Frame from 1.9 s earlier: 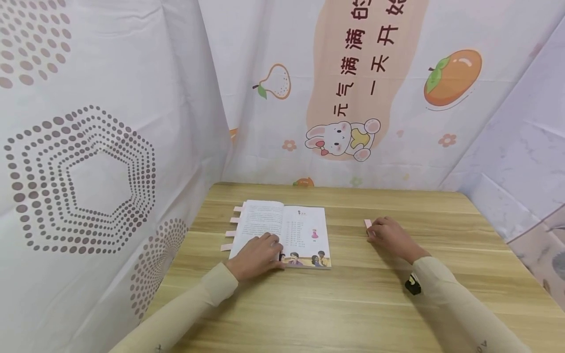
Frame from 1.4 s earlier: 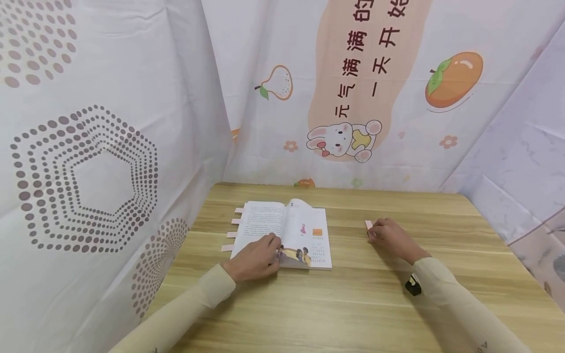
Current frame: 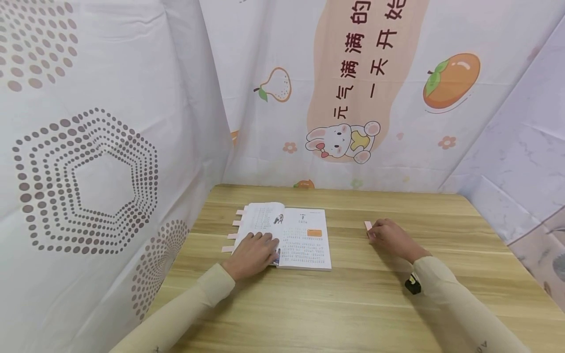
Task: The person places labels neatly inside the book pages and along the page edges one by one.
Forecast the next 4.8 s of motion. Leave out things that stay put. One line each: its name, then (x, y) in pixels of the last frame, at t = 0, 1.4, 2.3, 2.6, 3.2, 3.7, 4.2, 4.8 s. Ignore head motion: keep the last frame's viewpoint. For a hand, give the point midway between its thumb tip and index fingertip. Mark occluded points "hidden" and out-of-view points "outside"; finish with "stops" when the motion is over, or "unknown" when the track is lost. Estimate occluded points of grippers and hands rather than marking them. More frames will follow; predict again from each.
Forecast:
right hand: (369, 241) (368, 234) (372, 230) (371, 230) (368, 224) stops

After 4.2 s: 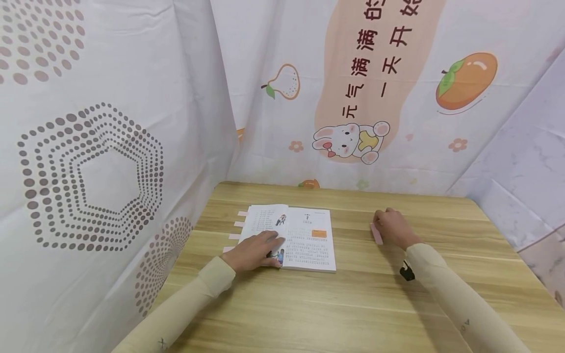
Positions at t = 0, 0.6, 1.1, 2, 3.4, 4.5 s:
pink sticky label: hidden hidden (380, 222) (373, 219) (351, 214) (330, 213)
right hand: (376, 224) (376, 222) (378, 220) (368, 219) (345, 214) (327, 214)

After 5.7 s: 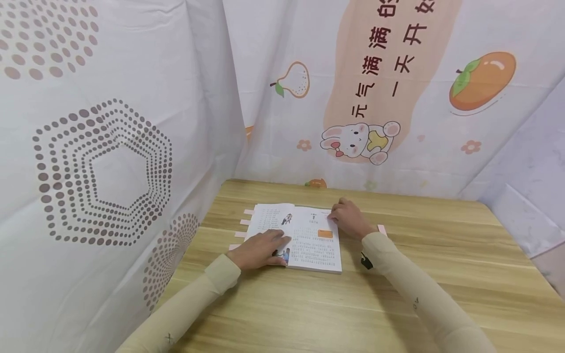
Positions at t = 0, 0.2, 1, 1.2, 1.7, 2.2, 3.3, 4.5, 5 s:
right hand: (329, 219) (328, 220) (328, 223) (328, 223) (330, 225) (349, 226) (380, 236) (387, 244) (385, 243)

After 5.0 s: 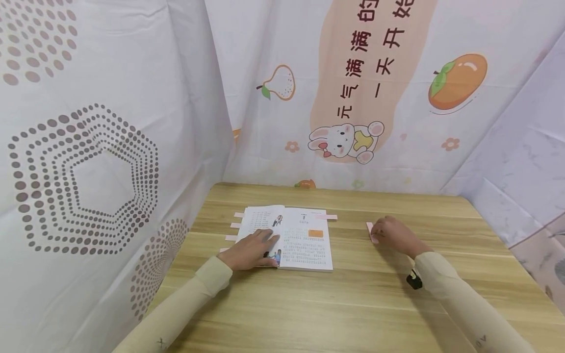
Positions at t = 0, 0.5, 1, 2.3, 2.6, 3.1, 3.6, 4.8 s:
right hand: (373, 240) (370, 233) (369, 230) (370, 228) (373, 228) (372, 225) (368, 225) (369, 220)

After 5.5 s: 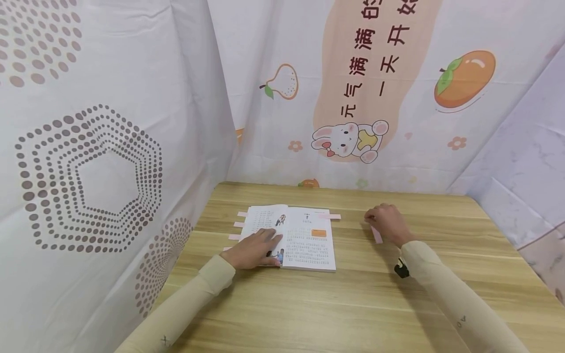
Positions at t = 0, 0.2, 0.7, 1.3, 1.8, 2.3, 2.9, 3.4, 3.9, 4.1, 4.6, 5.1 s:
pink sticky label: (372, 218) (368, 218) (357, 218) (344, 219) (335, 220) (328, 223) (325, 225) (324, 225) (321, 225) (322, 226) (324, 226) (332, 226)
right hand: (366, 222) (362, 221) (352, 221) (340, 222) (331, 223) (324, 225) (323, 228) (323, 230) (322, 231) (322, 231) (327, 232) (345, 231)

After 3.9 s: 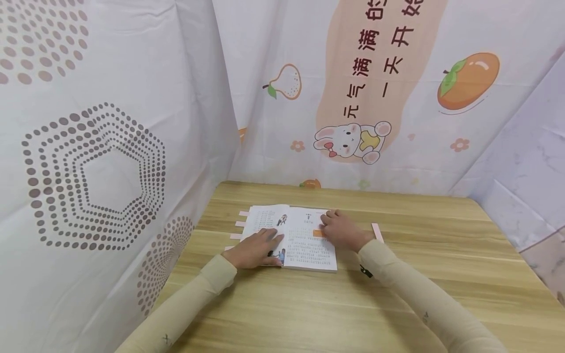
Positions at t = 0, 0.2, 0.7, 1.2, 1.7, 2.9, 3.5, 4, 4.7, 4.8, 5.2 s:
right hand: (324, 232) (324, 232) (329, 232) (347, 231) (362, 233) (380, 242) (381, 242) (377, 236) (377, 232) stops

